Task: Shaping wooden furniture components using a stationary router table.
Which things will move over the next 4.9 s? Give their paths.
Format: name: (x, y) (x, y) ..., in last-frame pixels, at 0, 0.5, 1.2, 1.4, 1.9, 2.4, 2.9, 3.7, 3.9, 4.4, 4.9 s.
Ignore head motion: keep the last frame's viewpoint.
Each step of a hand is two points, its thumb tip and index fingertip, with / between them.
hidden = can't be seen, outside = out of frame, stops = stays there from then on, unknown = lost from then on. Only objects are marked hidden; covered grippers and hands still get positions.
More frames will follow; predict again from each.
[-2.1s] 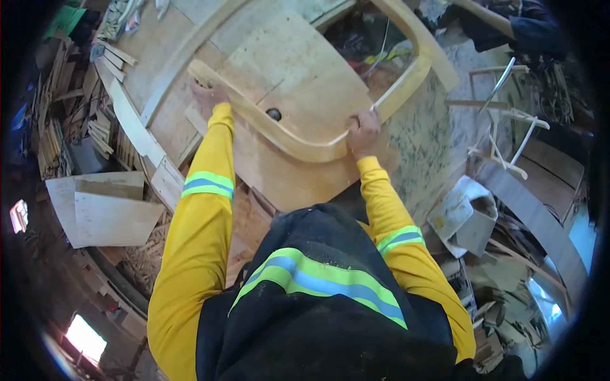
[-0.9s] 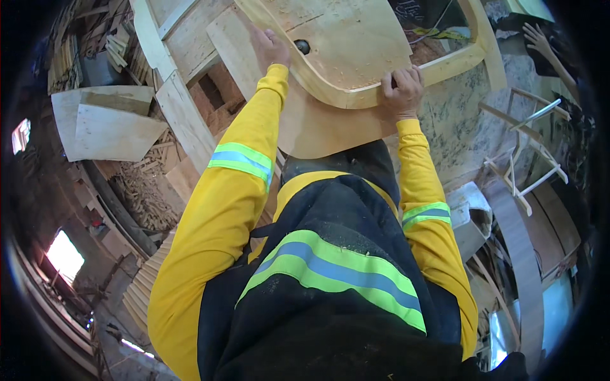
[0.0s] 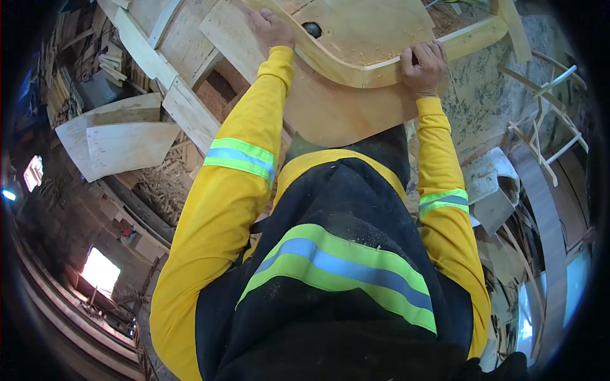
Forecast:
curved U-shaped wooden chair frame: (448, 48) (446, 47) (443, 47) (442, 46) (438, 45) (436, 45) (435, 45) (432, 43) stops
left hand: (263, 8)/(240, 3) (260, 5)/outside outside outside outside outside outside outside stops
right hand: (408, 47)/(412, 53) (406, 47)/(410, 54) (401, 46)/(404, 49) (400, 44)/(402, 48) stops

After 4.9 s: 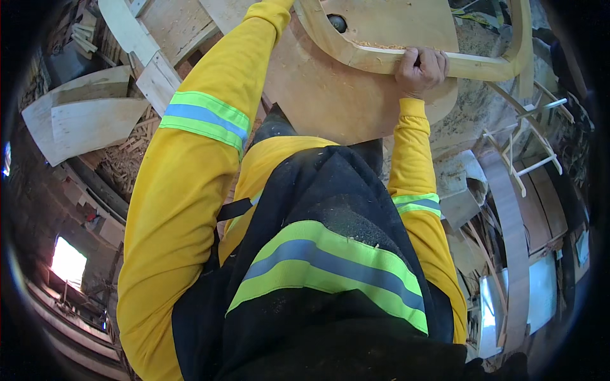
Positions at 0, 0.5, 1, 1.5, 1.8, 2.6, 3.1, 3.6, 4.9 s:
curved U-shaped wooden chair frame: (451, 65) (452, 65) (451, 66) (350, 78) (370, 84) (383, 75) (380, 72) (383, 68) (386, 64)
left hand: outside outside outside outside (271, 24)/(256, 11) (287, 3)/outside outside outside outside
right hand: (413, 49)/(411, 52) (413, 48)/(411, 52) (412, 47)/(411, 52) (354, 99)/(368, 71) (399, 112)/(400, 80) (413, 102)/(409, 71) (415, 102)/(410, 71) (416, 97)/(411, 67) (417, 93)/(412, 64)

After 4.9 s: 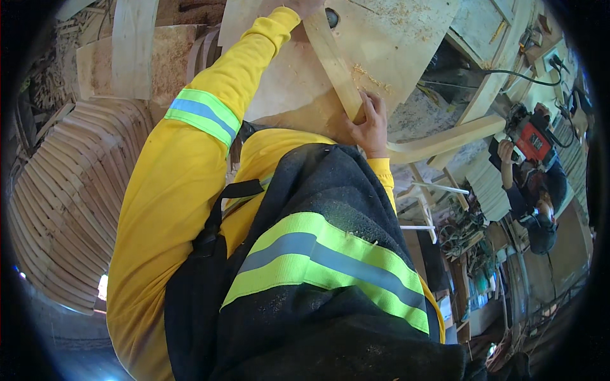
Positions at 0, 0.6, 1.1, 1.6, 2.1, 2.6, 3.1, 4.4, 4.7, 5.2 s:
curved U-shaped wooden chair frame: (340, 78) (338, 77) (339, 74) (336, 72) (319, 58) (314, 30) (319, 11) (305, 54) (306, 47) (307, 45)
right hand: (347, 116)/(360, 92) (346, 115)/(359, 91) (347, 115)/(360, 92) (342, 112)/(357, 90) (313, 95)/(344, 73) (304, 72)/(335, 51) (305, 49)/(317, 28) (313, 111)/(342, 102) (311, 108)/(338, 106) (307, 102)/(336, 104)

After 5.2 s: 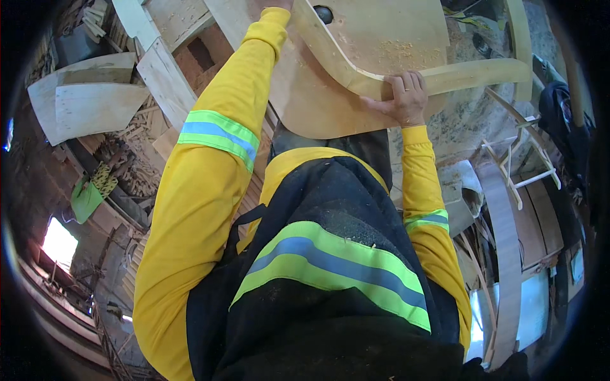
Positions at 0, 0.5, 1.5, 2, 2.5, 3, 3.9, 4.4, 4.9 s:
curved U-shaped wooden chair frame: (322, 48) (319, 39) (316, 32) (314, 30) (315, 30) (313, 27) (314, 28) (318, 32) (297, 47)
right hand: (362, 95)/(389, 83) (356, 86)/(381, 71) (346, 73)/(373, 59) (344, 66)/(372, 55) (341, 64)/(370, 52) (339, 61)/(368, 49) (338, 59)/(367, 48) (337, 58)/(365, 47) (336, 89)/(354, 57)

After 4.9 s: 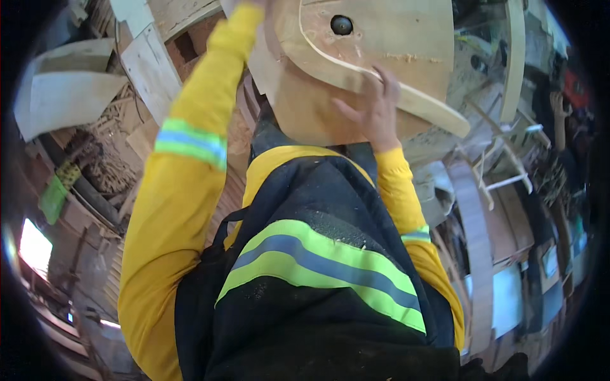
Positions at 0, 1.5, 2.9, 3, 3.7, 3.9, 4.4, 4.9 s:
curved U-shaped wooden chair frame: (303, 53) (336, 46) (341, 45) (339, 44) (341, 45) (340, 45) (335, 43) (314, 32)
right hand: (337, 99)/(361, 71) (419, 90)/(423, 65) (422, 88)/(425, 62) (422, 89)/(425, 62) (425, 89)/(426, 62) (424, 89)/(425, 62) (416, 87)/(426, 57) (391, 89)/(419, 56)

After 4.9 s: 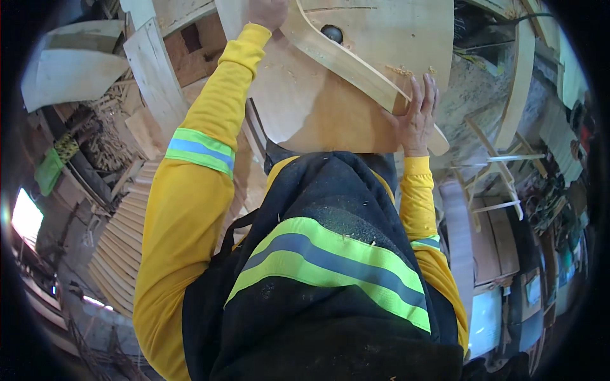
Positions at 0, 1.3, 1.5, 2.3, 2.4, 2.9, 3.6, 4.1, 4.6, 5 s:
curved U-shaped wooden chair frame: (310, 42) (289, 21) (290, 19) (287, 6) (283, 7) (289, 17) (287, 16) (293, 20) (306, 27) (314, 39)
left hand: outside outside outside outside outside (298, 44)/(277, 26) (283, 32)/(257, 19) (278, 17)/(254, 4) (287, 12)/outside (289, 12)/outside
right hand: (382, 107)/(414, 78) (341, 97)/(377, 74) (332, 91)/(373, 71) (309, 73)/(364, 56) (306, 71)/(363, 53) (309, 73)/(358, 55) (323, 130)/(317, 118) (314, 116)/(313, 109) (334, 117)/(339, 110) (333, 109)/(351, 121)

